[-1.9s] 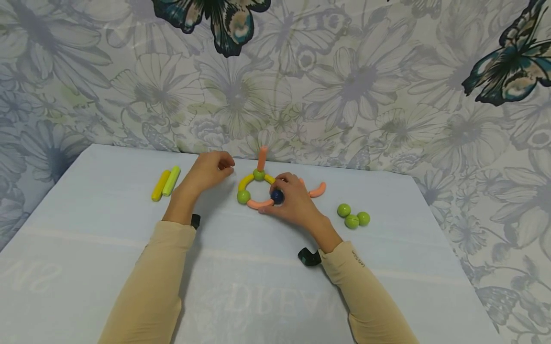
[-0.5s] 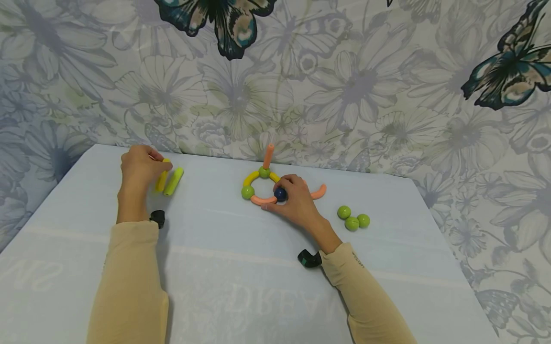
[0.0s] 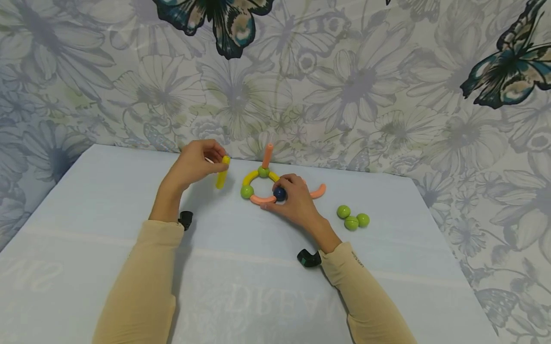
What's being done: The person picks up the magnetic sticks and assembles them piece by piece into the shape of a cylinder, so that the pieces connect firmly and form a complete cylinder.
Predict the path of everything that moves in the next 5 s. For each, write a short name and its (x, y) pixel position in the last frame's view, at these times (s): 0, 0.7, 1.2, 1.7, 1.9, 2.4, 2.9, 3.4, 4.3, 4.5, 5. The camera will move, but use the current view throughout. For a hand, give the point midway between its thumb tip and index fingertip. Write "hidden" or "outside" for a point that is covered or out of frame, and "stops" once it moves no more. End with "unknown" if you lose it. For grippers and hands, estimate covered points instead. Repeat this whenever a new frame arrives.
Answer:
yellow straight magnetic stick: (222, 173) (249, 176) (249, 177) (244, 174) (243, 174) (240, 170) (239, 161) (239, 159) (256, 160) (259, 162) (264, 159)
left hand: (219, 162) (243, 173) (242, 186) (240, 190) (238, 189) (235, 182) (226, 176) (231, 177) (240, 174) (243, 173) (183, 163)
right hand: (262, 200) (262, 199) (263, 198) (264, 185) (266, 183) (272, 190) (266, 194) (265, 195) (267, 198) stops

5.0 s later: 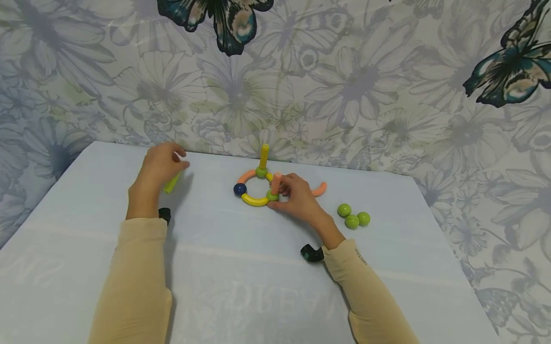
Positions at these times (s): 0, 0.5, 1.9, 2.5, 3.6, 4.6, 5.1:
yellow straight magnetic stick: (264, 157) (266, 156) (268, 154) (268, 155) (267, 155) (274, 161) (276, 161)
lime green straight magnetic stick: (173, 182) (181, 178) (243, 169) (243, 168) (244, 171) (249, 176) (250, 175)
green magnetic ball: (343, 210) (343, 210) (343, 210) (343, 210) (345, 206) (301, 175) (287, 174)
left hand: (183, 161) (179, 168) (241, 184) (240, 187) (243, 191) (247, 196) (248, 196)
right hand: (264, 199) (264, 198) (266, 196) (284, 189) (334, 205) (295, 175) (278, 176)

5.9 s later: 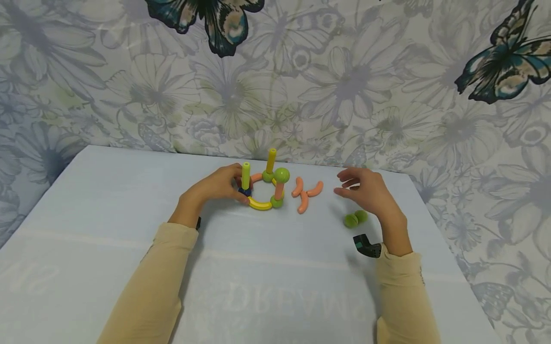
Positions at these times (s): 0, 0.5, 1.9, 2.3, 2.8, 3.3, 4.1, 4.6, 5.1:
yellow straight magnetic stick: (271, 161) (271, 161) (277, 169) stops
green magnetic ball: (282, 175) (282, 175) (276, 185) (276, 187) (275, 188) (273, 182) stops
green magnetic ball: (361, 217) (362, 218) (315, 168) (294, 149) (282, 153) (276, 151) stops
right hand: (330, 185) (352, 212) (305, 168) (288, 150) (274, 153) (270, 151) (289, 165) (290, 178) (286, 171)

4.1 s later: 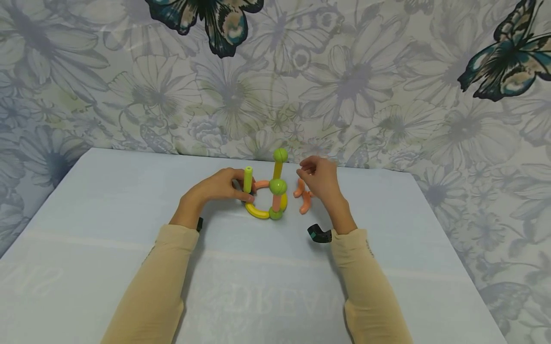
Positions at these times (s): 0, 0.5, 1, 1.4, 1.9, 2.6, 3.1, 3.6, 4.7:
green magnetic ball: (278, 186) (277, 187) (277, 186) (277, 186) (277, 186) (277, 186) (279, 181) (284, 184) (286, 175)
pink curved magnetic stick: (300, 188) (299, 188) (297, 183) (299, 171) (293, 170) (290, 172) (291, 169) (292, 169) (289, 157)
right hand: (292, 168) (293, 180) (289, 174) (291, 161) (284, 159) (280, 161) (281, 158) (280, 159) (272, 200)

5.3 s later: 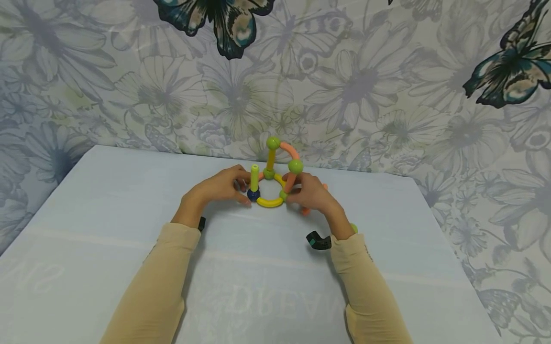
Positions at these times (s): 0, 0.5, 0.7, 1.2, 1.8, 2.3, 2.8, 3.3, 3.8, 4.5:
magnetic ring assembly with balls and pink post: (269, 189) (267, 191) (266, 193) (261, 197) (262, 195) (263, 193) (262, 191) stops
yellow straight magnetic stick: (271, 160) (265, 162) (261, 165) (251, 171) (249, 171) (247, 173) (246, 175) (247, 174) (250, 178) (251, 179)
lime green straight magnetic stick: (254, 179) (254, 184) (254, 188) (255, 198) (260, 197) (269, 193) (272, 192) (277, 186) (282, 184) (283, 183)
green magnetic ball: (295, 166) (295, 166) (294, 166) (289, 166) (287, 159) (285, 151) (280, 148) (276, 142) stops
green magnetic ball: (273, 142) (267, 145) (263, 148) (253, 155) (250, 155) (249, 157) (247, 158) (248, 157) (252, 161) (253, 161)
pink curved magnetic stick: (289, 149) (286, 149) (282, 150) (273, 154) (269, 150) (266, 147) (262, 146) (258, 143) stops
left hand: (247, 195) (236, 184) (237, 182) (245, 185) (243, 186) (244, 191) stops
right hand: (278, 195) (276, 194) (275, 194) (270, 196) (271, 189) (272, 182) (273, 188) (268, 188) (270, 188) (268, 194)

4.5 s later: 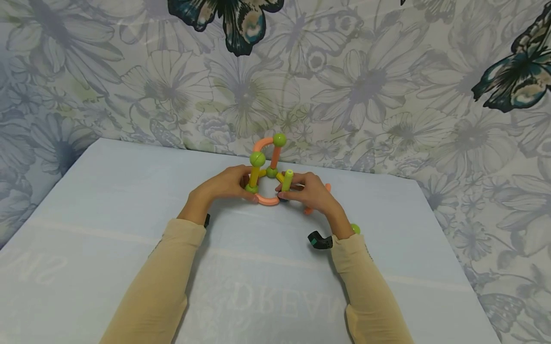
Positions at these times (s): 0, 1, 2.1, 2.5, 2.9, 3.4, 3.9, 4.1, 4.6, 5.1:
green magnetic ball: (356, 229) hidden (355, 226) (344, 212) (326, 179) (302, 156) (295, 165) stops
right hand: (271, 192) (283, 188) (341, 226) (333, 213) (316, 180) (292, 157) (288, 163) (299, 156) (324, 177) (323, 190)

